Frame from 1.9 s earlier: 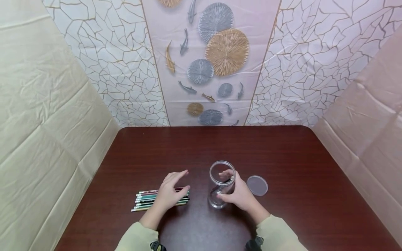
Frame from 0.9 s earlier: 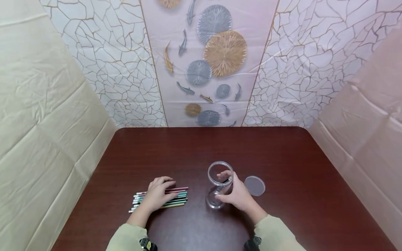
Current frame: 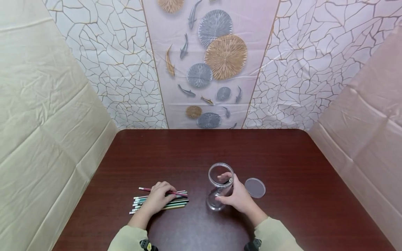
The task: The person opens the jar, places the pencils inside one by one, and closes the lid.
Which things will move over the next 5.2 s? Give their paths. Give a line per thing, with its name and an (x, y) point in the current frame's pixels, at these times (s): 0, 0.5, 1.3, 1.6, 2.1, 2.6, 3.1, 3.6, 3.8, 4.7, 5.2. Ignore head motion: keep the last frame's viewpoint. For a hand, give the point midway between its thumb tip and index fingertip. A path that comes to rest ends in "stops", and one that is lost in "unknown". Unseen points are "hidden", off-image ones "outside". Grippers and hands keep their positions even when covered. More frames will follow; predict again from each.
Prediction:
red pencil: (163, 192) (164, 188) (164, 168) (168, 164) (174, 159) (181, 154) (198, 159) (208, 170) (212, 174) (215, 184) (215, 184)
left hand: (181, 193) (181, 186) (172, 160) (172, 153) (175, 149) (177, 144) (196, 148) (209, 156) (214, 160) (211, 169) (190, 180)

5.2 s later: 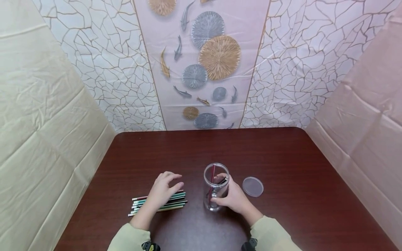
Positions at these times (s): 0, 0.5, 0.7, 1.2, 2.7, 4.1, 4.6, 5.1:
red pencil: (158, 195) (158, 195) (158, 195) (157, 196) (154, 183) (171, 158) (187, 159) (200, 164)
left hand: (187, 180) (180, 189) (179, 190) (179, 194) (172, 172) (162, 143) (177, 145) (193, 151)

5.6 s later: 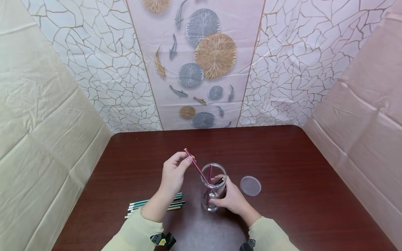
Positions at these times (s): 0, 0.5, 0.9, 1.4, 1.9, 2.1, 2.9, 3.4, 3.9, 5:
red pencil: (200, 172) (207, 181) (209, 184) stops
teal pencil: (156, 199) (156, 199) (156, 199) (156, 199) (156, 199) (156, 199) (155, 197) (155, 197) (157, 192) (174, 168)
left hand: (197, 157) (207, 168) (203, 166) (194, 178) (188, 190) (182, 192) (175, 196) (174, 194) (173, 186) (181, 158)

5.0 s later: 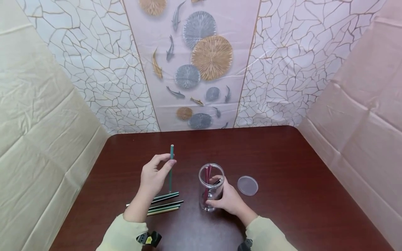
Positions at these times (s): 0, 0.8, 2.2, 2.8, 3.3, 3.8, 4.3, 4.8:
teal pencil: (171, 169) (180, 161) (206, 179) (208, 182) (211, 195) stops
left hand: (178, 159) (180, 153) (211, 166) (215, 171) (204, 166) (195, 170) (182, 176) (174, 181)

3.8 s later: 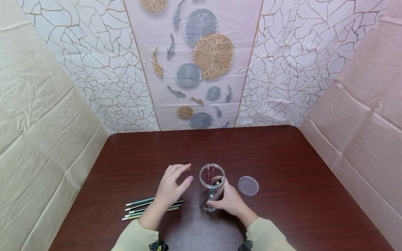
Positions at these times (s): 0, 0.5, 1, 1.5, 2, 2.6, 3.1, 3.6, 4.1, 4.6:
teal pencil: (153, 199) (153, 199) (153, 199) (153, 199) (153, 199) (151, 199) (150, 200) (151, 197) (151, 191) (159, 185)
left hand: (195, 171) (182, 176) (174, 182) (171, 186) (172, 192) (172, 195) (171, 196) (170, 193) (171, 181) (174, 174)

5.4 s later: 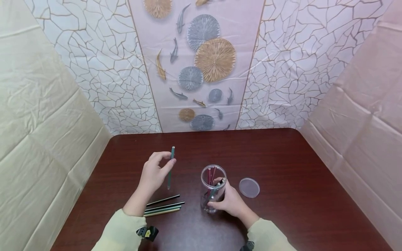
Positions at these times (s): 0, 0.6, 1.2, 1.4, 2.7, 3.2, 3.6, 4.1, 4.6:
teal pencil: (171, 168) (181, 158) (182, 155) (188, 158) (211, 181) (210, 194) stops
left hand: (178, 158) (178, 146) (179, 142) (186, 146) (221, 165) (217, 167) (205, 168) (186, 175) (176, 181)

